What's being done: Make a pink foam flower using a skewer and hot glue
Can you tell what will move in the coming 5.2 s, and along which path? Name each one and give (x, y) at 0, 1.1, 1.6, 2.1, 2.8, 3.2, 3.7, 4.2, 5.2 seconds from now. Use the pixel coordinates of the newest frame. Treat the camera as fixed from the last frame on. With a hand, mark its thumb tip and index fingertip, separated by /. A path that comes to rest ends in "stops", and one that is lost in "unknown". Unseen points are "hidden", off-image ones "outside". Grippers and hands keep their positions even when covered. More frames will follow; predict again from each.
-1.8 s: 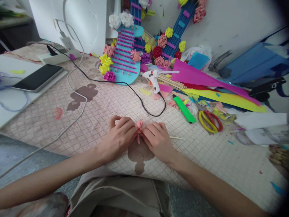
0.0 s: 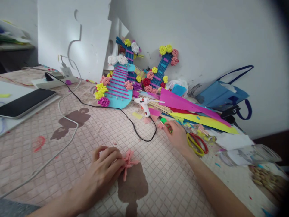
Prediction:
white hot glue gun: (144, 104) (167, 140) (157, 159) (155, 159) (159, 158) (161, 156) (162, 153) (159, 156) (159, 153)
left hand: (125, 165)/(126, 168) (124, 167)/(127, 167) (122, 167)/(126, 167) (122, 167)/(126, 167) (124, 166)/(126, 167) (124, 164)/(126, 165) (128, 163)/(124, 164) (130, 164)/(124, 161) (130, 165)/(125, 162)
right hand: (164, 126)/(164, 127) (163, 152)/(160, 148) (158, 170)/(162, 169) (156, 170)/(163, 171) (159, 169)/(158, 164) (160, 168)/(158, 164) (161, 164)/(161, 164) (159, 169)/(157, 166) (159, 165)/(158, 163)

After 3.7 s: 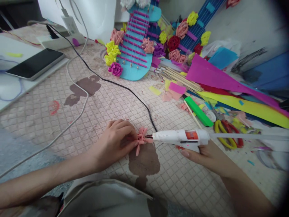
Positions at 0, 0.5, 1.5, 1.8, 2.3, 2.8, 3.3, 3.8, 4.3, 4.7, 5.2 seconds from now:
white hot glue gun: (184, 138) (180, 142) (180, 138) (173, 138) (177, 140) (194, 116) (171, 86) (171, 85) (169, 81) stops
right hand: (180, 150)/(178, 149) (176, 154)/(173, 149) (177, 150)/(174, 147) (171, 150)/(169, 148) (176, 152)/(175, 149) (185, 126)/(185, 132) (166, 92)/(166, 94) (168, 95)/(169, 94) (167, 92)/(167, 90) (168, 92)/(168, 88) (167, 93)/(169, 86)

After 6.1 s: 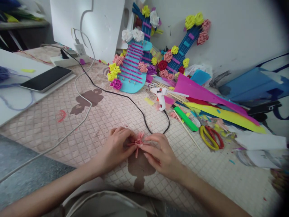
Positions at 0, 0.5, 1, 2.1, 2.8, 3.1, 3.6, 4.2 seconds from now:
right hand: (148, 154)/(140, 148) (147, 153)/(138, 146) (148, 152)/(143, 144) (146, 150)/(140, 149) (147, 149)/(142, 147) (144, 144)/(141, 139) (143, 144)/(139, 138) (149, 140)/(148, 139)

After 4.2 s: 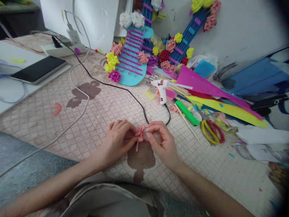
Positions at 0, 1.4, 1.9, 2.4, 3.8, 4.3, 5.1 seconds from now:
pink foam flower: (139, 136) (140, 136) (140, 136) (140, 138) (140, 138) (140, 139) (143, 143)
wooden skewer: (187, 124) (187, 124) (187, 124) (187, 124) (185, 120) (183, 121) (159, 137)
left hand: (139, 137)/(135, 136) (137, 137)/(135, 136) (138, 137)/(135, 135) (137, 135)/(135, 134) (128, 129)/(128, 128) (133, 141)/(132, 140) (135, 149)/(135, 148)
right hand: (149, 134)/(148, 133) (184, 117)/(180, 129) (175, 117)/(173, 120) (179, 115)/(172, 119) (192, 116)/(193, 124) (190, 119)/(189, 120) (153, 148)/(157, 147)

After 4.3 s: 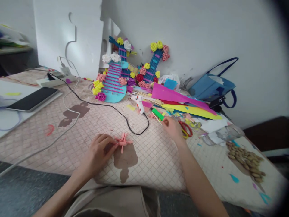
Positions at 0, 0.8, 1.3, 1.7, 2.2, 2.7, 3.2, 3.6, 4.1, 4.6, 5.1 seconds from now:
pink foam flower: (123, 142) (125, 145) (126, 144) (125, 144) (124, 144) (123, 145) (121, 146) (120, 148) (123, 146) stops
wooden skewer: (163, 125) (140, 142) (141, 143) (137, 152) (141, 151) (142, 149) (135, 151) (132, 149) (138, 143) stops
left hand: (118, 146)/(117, 145) (119, 152)/(120, 151) (122, 152)/(123, 151) (120, 153)/(122, 147) (119, 150)/(118, 152) (113, 145)/(111, 154) (115, 143)/(119, 149) (116, 145)/(120, 151) (117, 146)/(121, 153) (115, 142)/(113, 154) (127, 149)/(129, 144)
right hand: (163, 122)/(163, 123) (133, 147)/(136, 146) (135, 147)/(137, 145) (138, 154)/(134, 151) (139, 152)/(137, 151) (137, 147)/(135, 149) (124, 150)/(120, 150) (125, 148)/(122, 152) (131, 142)/(129, 148) (129, 144)/(126, 150) (127, 146)/(127, 150)

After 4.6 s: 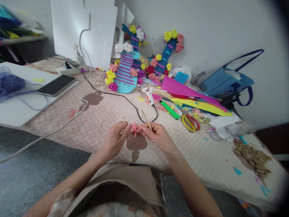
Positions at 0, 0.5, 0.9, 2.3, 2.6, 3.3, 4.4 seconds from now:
wooden skewer: (149, 127) (149, 127) (148, 130) (149, 139) (150, 140) (154, 136) (158, 132)
left hand: (130, 126)/(128, 136) (141, 132)/(143, 128) (135, 127)/(135, 134) (129, 131)/(130, 131) (132, 134)/(133, 134) (143, 135)/(141, 138) (150, 136)/(147, 140)
right hand: (142, 128)/(140, 133) (141, 130)/(140, 134) (141, 130)/(140, 138) (146, 137)/(143, 137) (144, 139)/(144, 141) (146, 134)/(142, 136) (150, 133)/(149, 136)

